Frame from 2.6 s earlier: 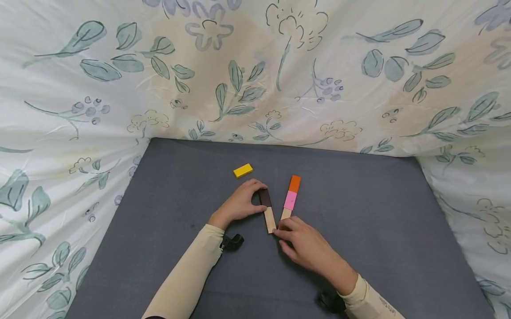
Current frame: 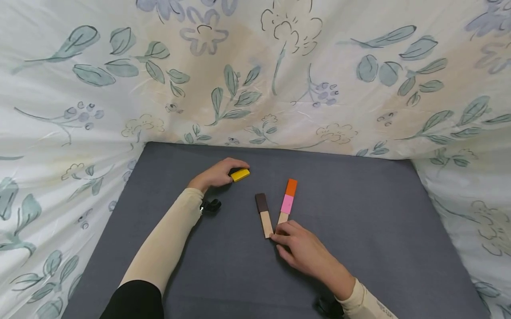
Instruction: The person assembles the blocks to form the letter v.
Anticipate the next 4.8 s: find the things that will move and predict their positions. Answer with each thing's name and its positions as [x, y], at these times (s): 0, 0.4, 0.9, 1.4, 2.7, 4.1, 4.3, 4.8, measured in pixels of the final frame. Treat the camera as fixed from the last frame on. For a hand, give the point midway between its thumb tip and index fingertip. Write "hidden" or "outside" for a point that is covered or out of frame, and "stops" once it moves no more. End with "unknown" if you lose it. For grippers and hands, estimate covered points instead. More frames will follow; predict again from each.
yellow block: [240, 175] [240, 175] [239, 174] [242, 174] [254, 179] [257, 183] stops
left hand: [240, 172] [242, 175] [242, 175] [245, 175] [257, 180] [261, 185] stops

